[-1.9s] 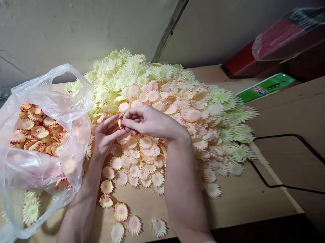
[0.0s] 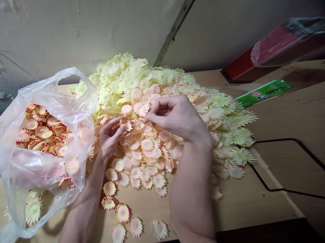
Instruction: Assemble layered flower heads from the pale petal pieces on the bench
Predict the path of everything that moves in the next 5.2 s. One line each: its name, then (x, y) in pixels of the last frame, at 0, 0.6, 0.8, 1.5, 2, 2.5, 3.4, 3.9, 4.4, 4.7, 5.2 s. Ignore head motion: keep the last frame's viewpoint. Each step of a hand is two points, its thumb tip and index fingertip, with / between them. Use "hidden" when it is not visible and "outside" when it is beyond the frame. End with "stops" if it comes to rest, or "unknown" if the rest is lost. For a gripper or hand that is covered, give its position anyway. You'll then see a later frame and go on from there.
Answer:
pale pink petal piece: hidden hidden hidden hidden hidden hidden (127, 131) (134, 159) hidden hidden hidden
left hand: (125, 127)/(123, 118) (116, 125)/(120, 118) (117, 126)/(120, 119) (126, 131)/(123, 120) (125, 130)/(124, 121) (124, 130)/(124, 123) (119, 124)/(119, 120) (122, 123)/(123, 120) (120, 126)/(120, 121) stops
right hand: (142, 117)/(152, 121) (132, 121)/(133, 116) (132, 116)/(130, 115) (134, 110)/(138, 104) (132, 121)/(130, 115) (130, 122)/(124, 117) (134, 137)/(131, 131) (142, 159)/(146, 156) (133, 117)/(134, 114) (130, 119)/(128, 118) (126, 121)/(128, 121)

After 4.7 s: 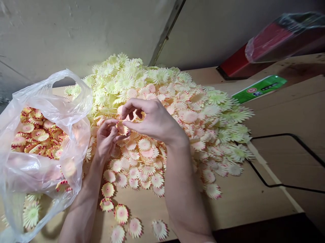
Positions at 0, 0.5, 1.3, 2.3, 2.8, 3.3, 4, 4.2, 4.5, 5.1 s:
left hand: (116, 127)/(118, 123) (117, 127)/(118, 123) (117, 128)/(118, 123) (117, 127)/(118, 123) (117, 127)/(119, 123) (117, 127)/(118, 123) (120, 132)/(118, 124) stops
right hand: (125, 120)/(123, 119) (121, 122)/(123, 121) (120, 122)/(123, 122) (121, 122)/(122, 122) (122, 122)/(122, 122) (120, 122)/(122, 122) (123, 132)/(122, 130) (123, 131)/(122, 130) (123, 131)/(122, 129) (124, 130)/(124, 128)

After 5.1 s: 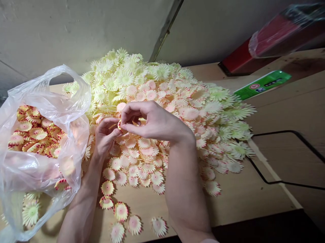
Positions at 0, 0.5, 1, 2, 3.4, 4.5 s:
left hand: (121, 130)/(117, 122) (121, 130)/(118, 122) (122, 131)/(118, 122) (116, 123)/(118, 120) (122, 128)/(121, 121) (122, 128)/(122, 120)

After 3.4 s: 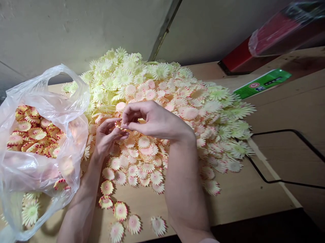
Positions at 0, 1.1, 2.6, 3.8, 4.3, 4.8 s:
right hand: (126, 127)/(124, 126) (122, 129)/(126, 125) (121, 130)/(126, 127) (121, 128)/(125, 125) (122, 131)/(123, 129) (119, 136)/(120, 130)

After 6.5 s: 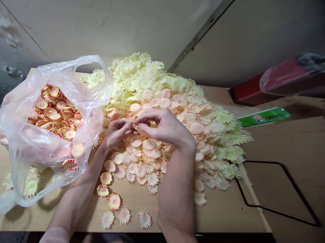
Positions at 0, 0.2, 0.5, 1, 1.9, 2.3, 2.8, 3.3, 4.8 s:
stack of red-tipped petal pieces: (134, 127) (137, 127) (136, 133) (140, 133) (142, 124) (141, 126) (142, 129) (140, 130) (142, 127)
pale pink petal piece: hidden hidden hidden (150, 135) (141, 150) (141, 150) (141, 150) (141, 150) hidden
left hand: (133, 123)/(134, 127) (137, 125)/(136, 131) (139, 125)/(134, 136) unknown
right hand: (137, 127)/(134, 128) (134, 130)/(139, 128) (139, 132)/(141, 134) (152, 131)/(153, 135) (147, 128)/(150, 125) (143, 129)/(147, 126) (143, 131)/(145, 126) (140, 132)/(144, 126) (147, 129)/(152, 126)

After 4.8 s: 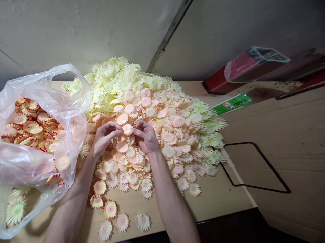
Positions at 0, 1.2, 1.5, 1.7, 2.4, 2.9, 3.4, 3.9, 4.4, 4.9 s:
stack of red-tipped petal pieces: (127, 129) (126, 133) (128, 133) (125, 131) (127, 131) (126, 131) (126, 131) (123, 131) (123, 133) (121, 126)
left hand: (122, 131)/(118, 130) (129, 135)/(124, 135) (130, 136)/(124, 136) (123, 130)/(120, 133) (128, 134)/(124, 133) (127, 134)/(124, 133) (127, 133)/(124, 133) (115, 128)/(113, 123) (115, 126)/(118, 119) (123, 134)/(121, 121)
right hand: (132, 130)/(137, 127) (127, 134)/(131, 130) (127, 135)/(132, 130) (129, 134)/(135, 130) (128, 134)/(133, 129) (127, 134)/(131, 130) (126, 134)/(129, 130) (123, 139)/(126, 131) (125, 134)/(129, 130) (134, 128)/(135, 131)

